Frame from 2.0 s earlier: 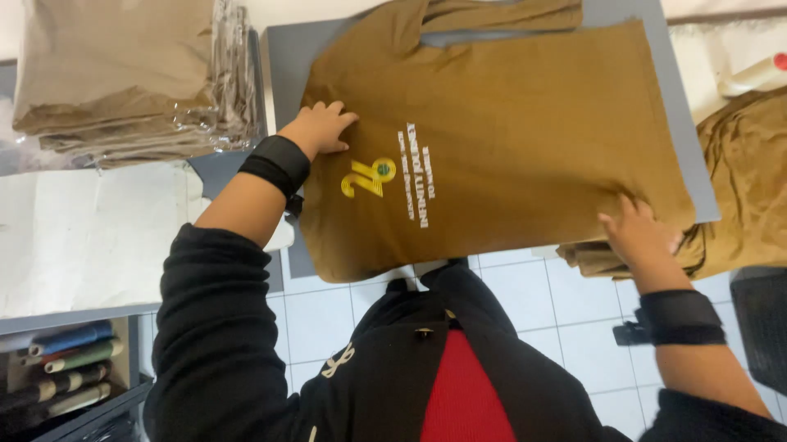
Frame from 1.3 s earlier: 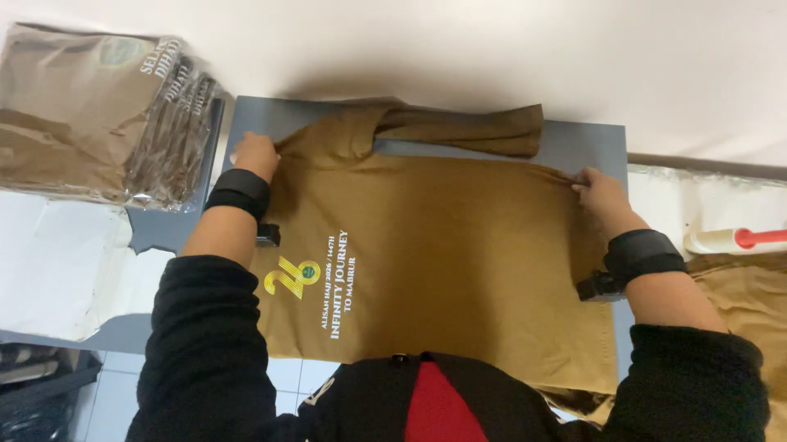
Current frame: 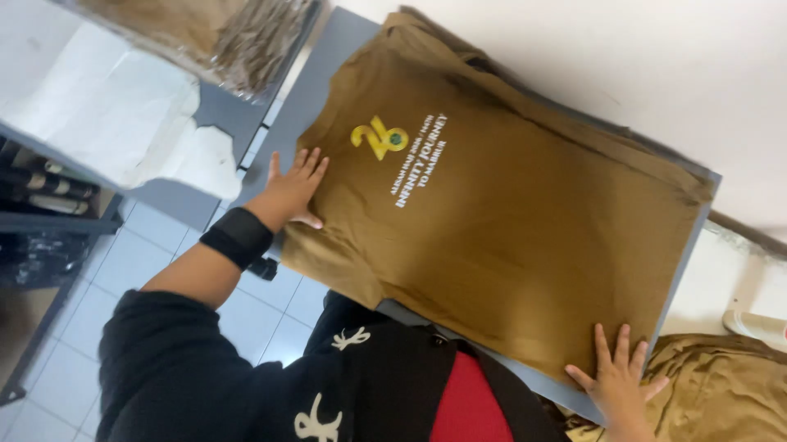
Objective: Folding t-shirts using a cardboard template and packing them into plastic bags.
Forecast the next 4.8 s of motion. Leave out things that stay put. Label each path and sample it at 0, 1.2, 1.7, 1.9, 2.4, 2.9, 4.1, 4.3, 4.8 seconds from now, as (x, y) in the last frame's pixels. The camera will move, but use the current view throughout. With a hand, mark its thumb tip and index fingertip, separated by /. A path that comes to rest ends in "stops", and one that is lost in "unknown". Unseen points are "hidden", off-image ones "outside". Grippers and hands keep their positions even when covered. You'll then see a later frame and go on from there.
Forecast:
brown long-sleeved printed shirt: (498, 209) (500, 200) (415, 192) (415, 192) (431, 224) (458, 207) (444, 244) (446, 241) (452, 223)
white cardboard folding template: hidden (169, 161) (329, 186) (430, 200) (507, 208) (507, 208) (538, 259) (518, 236) (457, 227)
left hand: (317, 229)/(323, 156) (226, 244)/(226, 227) (228, 250)/(218, 224) (252, 238)/(263, 213) (322, 245)/(302, 206) (313, 257)/(304, 218) (302, 245)/(301, 208) (304, 245)/(300, 204) (310, 242)/(317, 214)
right hand: (565, 366)/(597, 321) (342, 235)/(347, 211) (424, 257)/(447, 218) (574, 265)/(616, 233) (549, 327)/(572, 299) (548, 338)/(573, 323) (620, 343)/(661, 333) (614, 331)/(656, 319) (569, 290)/(607, 286)

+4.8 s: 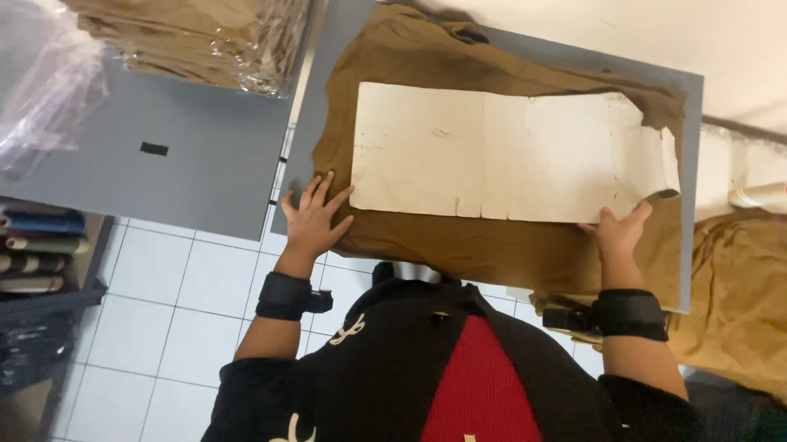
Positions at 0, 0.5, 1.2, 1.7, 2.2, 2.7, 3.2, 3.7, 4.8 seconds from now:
brown long-sleeved printed shirt: (492, 160) (491, 172) (491, 172) (491, 172) (491, 172) (491, 172) (491, 172) (468, 169) (486, 175)
left hand: (351, 218)/(351, 188) (349, 204)/(339, 175) (332, 208)/(309, 178) (344, 210)/(319, 176) (355, 215)/(328, 183) (357, 202)/(329, 168) (324, 212)/(281, 198) (356, 263)/(351, 257) (346, 86)/(345, 77)
right hand: (604, 208)/(638, 195) (575, 231)/(609, 205) (558, 252)/(569, 229) (566, 256)/(575, 229) (574, 260)/(583, 237) (575, 252)/(584, 227) (612, 284)/(654, 287) (613, 270)/(609, 264) (643, 193)/(634, 191)

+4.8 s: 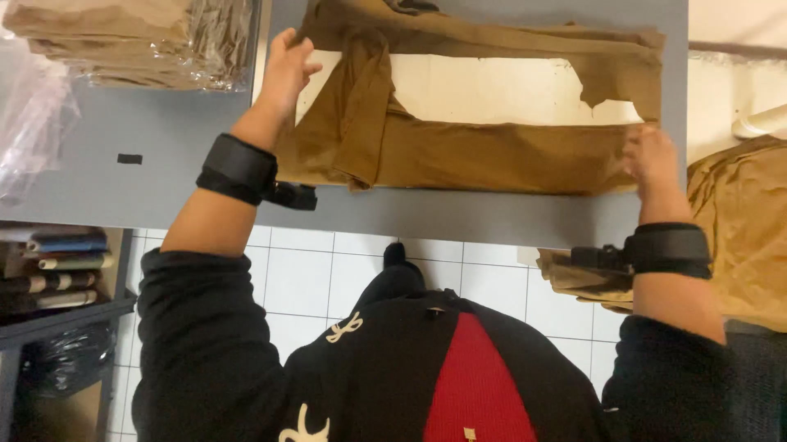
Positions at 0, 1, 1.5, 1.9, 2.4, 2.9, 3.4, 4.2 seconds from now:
brown long-sleeved printed shirt: (467, 129) (473, 128) (475, 135) (477, 132) (473, 135) (453, 132) (445, 132) (453, 118)
left hand: (304, 51)/(304, 42) (349, 169)/(345, 153) (347, 173)/(348, 141) (351, 170)/(350, 139) (350, 172)/(349, 138) (352, 176)/(346, 137) (350, 174)/(339, 141) (343, 168)/(332, 135)
right hand: (645, 128)/(635, 127) (661, 190)/(674, 187) (658, 197)/(663, 197) (686, 189)/(686, 192) (654, 197)/(665, 178) (383, 199)/(377, 167) (456, 47)/(426, 35) (551, 140)/(570, 121)

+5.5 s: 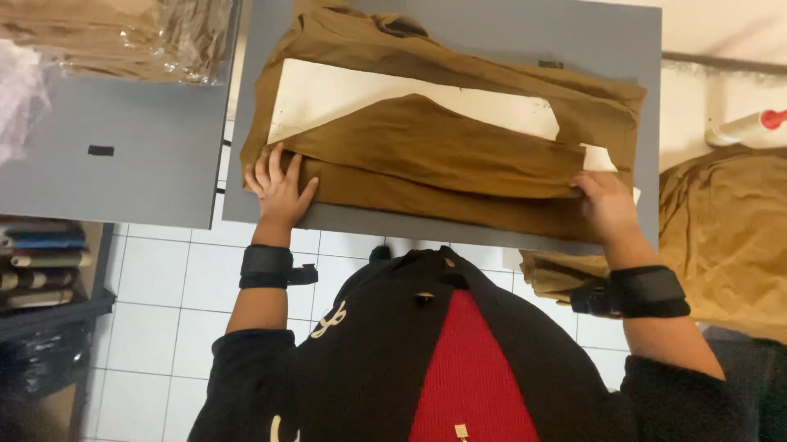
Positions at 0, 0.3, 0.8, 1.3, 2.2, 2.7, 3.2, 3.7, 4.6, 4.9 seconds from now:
brown long-sleeved printed shirt: (443, 141) (441, 133) (448, 126) (448, 126) (440, 134) (439, 130) (459, 141) (486, 139) (470, 137) (471, 142)
left hand: (316, 181)/(298, 155) (309, 185)/(295, 170) (317, 193)/(304, 167) (286, 86)/(285, 62) (382, 37)/(378, 23) outside (340, 224)/(335, 191) (336, 243)/(329, 229) (326, 154)/(315, 155) (312, 188)/(303, 175)
right hand: (586, 201)/(576, 187) (595, 200)/(577, 190) (594, 219)/(579, 195) (623, 156)/(614, 137) (603, 63)/(598, 56) (639, 97)/(635, 95) (612, 176)/(623, 155) (542, 189)/(556, 161) (527, 183)/(541, 155) (529, 182)/(542, 154)

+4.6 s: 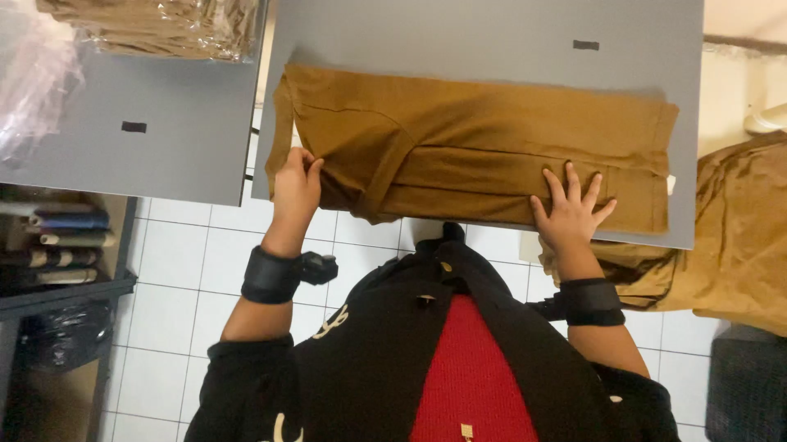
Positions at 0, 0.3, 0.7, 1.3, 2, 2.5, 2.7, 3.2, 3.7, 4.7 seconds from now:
brown long-sleeved printed shirt: (473, 150) (474, 154) (458, 165) (458, 166) (464, 151) (469, 140) (468, 136) (441, 129) (423, 111) (413, 165)
left hand: (323, 163)/(312, 164) (308, 196)/(300, 183) (322, 177)/(302, 145) (310, 172)/(293, 142) (311, 190)/(299, 194) (338, 220)/(334, 203) (324, 213)/(321, 199) (331, 223)/(334, 213) (338, 222)/(340, 212) (306, 201)/(319, 157)
right hand: (530, 201)/(546, 172) (532, 200)/(547, 171) (560, 201)/(572, 177) (650, 172)/(660, 186) (497, 191)/(506, 194) (369, 231)/(378, 216) (387, 209)/(382, 210) (383, 224)/(381, 229) (336, 262)/(357, 235) (454, 335)/(451, 324)

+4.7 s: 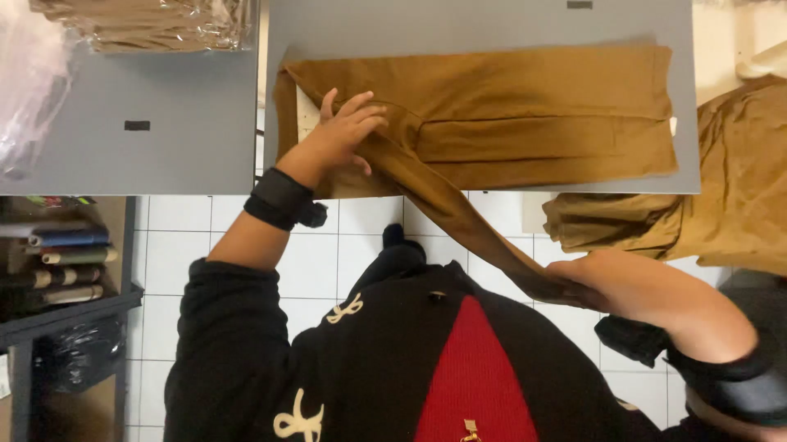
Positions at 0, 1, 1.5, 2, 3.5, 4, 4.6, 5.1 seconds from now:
brown long-sleeved printed shirt: (480, 123) (450, 135) (453, 137) (483, 122) (451, 112) stops
white cardboard folding template: (307, 113) (307, 113) (307, 113) (312, 120) (234, 133) (113, 77) (87, 79) (115, 136)
left hand: (365, 174)/(378, 125) (316, 105)/(310, 97) (296, 109)/(279, 82) (301, 150)/(282, 145) (3, 114)/outside (8, 49)/outside (118, 109)/(76, 66) (362, 186)/(331, 157)
right hand: (560, 289)/(549, 280) (605, 110)/(628, 77) (617, 136)/(622, 112) (663, 129)/(689, 132) unknown

